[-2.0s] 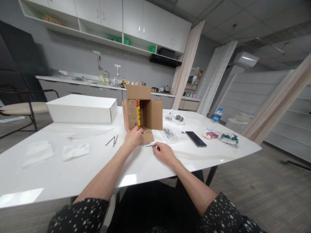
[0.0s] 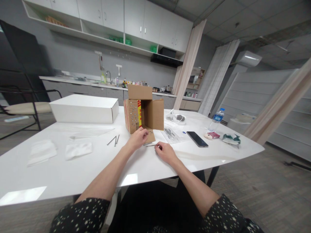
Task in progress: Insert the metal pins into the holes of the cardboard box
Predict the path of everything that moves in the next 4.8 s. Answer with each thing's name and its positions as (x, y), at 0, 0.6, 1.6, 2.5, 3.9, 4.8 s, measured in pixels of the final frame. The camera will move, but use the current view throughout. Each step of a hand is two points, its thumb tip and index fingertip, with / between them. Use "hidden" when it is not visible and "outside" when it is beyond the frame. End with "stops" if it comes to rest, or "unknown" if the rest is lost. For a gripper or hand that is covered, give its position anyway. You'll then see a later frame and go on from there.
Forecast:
left hand: (145, 136)/(148, 136) (145, 140)/(147, 141) (139, 137)/(143, 136) (139, 134)/(142, 133) (145, 134)/(146, 134) (148, 144)/(148, 145)

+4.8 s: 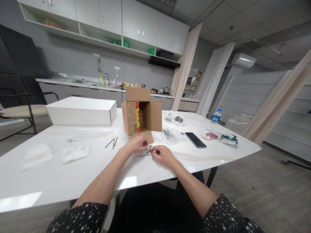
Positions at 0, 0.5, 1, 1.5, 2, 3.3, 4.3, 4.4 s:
metal pin: (144, 155) (144, 155) (144, 155) (151, 150) (151, 149) (148, 149) stops
left hand: (146, 146)/(146, 147) (147, 148)/(146, 148) (144, 148)/(145, 148) (147, 148)/(146, 149) (148, 149)/(147, 149) (139, 136)/(140, 134) (143, 138)/(144, 137) (143, 138)/(144, 137)

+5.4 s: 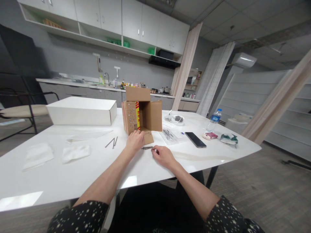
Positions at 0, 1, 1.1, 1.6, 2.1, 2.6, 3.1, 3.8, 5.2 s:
left hand: (143, 137)/(143, 137) (142, 137)/(142, 136) (142, 137)/(142, 136) (143, 137)/(143, 137) (143, 137)/(143, 137) (143, 137)/(143, 137) (141, 137)/(143, 136) (140, 137)/(143, 136) (145, 141)/(148, 142)

